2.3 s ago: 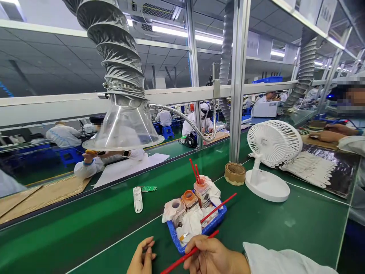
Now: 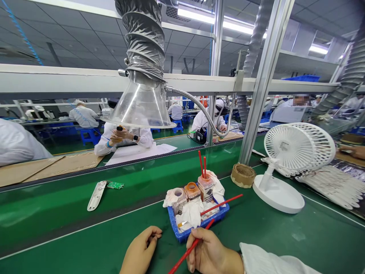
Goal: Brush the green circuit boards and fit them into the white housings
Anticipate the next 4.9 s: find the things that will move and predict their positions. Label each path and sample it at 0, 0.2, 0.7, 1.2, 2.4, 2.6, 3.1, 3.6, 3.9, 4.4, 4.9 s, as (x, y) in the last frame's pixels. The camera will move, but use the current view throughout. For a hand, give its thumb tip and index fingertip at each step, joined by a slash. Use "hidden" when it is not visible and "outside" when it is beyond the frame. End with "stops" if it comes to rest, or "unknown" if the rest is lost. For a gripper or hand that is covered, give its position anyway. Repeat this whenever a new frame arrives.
red-handled brush: (191, 248) (191, 248) (191, 249) (190, 249) (190, 249) (190, 249) (190, 249) (190, 249) (190, 250) (190, 249) (205, 238)
left hand: (157, 234)/(162, 234) (157, 234)/(162, 234) (157, 234)/(162, 235) (157, 234)/(162, 235) (156, 235)/(162, 235) (156, 234)/(162, 235) (157, 234)/(162, 235) (156, 234)/(162, 234) (157, 235)/(162, 235) (157, 235)/(162, 234) (150, 201)/(152, 199)
right hand: (192, 229)/(189, 246) (192, 229)/(189, 246) (192, 229)/(189, 246) (192, 229)/(188, 246) (192, 229)/(189, 246) (192, 229)/(189, 247) (192, 229)/(188, 246) (192, 229)/(189, 246) (192, 229)/(189, 246) (192, 229)/(189, 246) (214, 214)/(210, 228)

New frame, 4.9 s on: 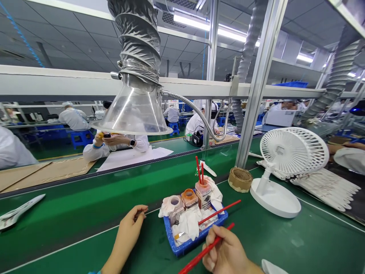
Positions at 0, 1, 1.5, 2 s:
red-handled brush: (204, 252) hidden hidden (228, 223)
white housing with wired green circuit board: (208, 168) (194, 166) (171, 171) (61, 223)
left hand: (145, 211)/(147, 208) (192, 173)/(190, 166) (169, 166)/(171, 166) (112, 192)/(114, 178)

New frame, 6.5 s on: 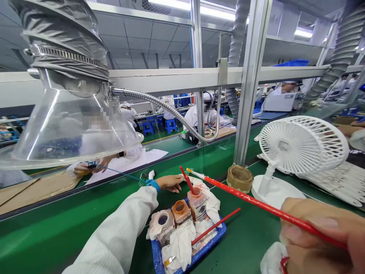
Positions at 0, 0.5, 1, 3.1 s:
white housing with wired green circuit board: (194, 181) (146, 177) outside (85, 253)
left hand: (177, 171)/(178, 172) (153, 171)/(149, 165) (110, 262)/(119, 239) (90, 235)/(89, 224)

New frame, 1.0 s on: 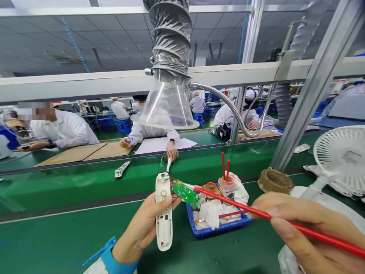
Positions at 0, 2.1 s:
red-handled brush: (262, 214) (291, 230)
white housing with wired green circuit board: (164, 211) (146, 191)
left hand: (173, 195)/(175, 186) (148, 182)/(148, 175)
right hand: (273, 220)/(270, 215) (285, 227)/(286, 233)

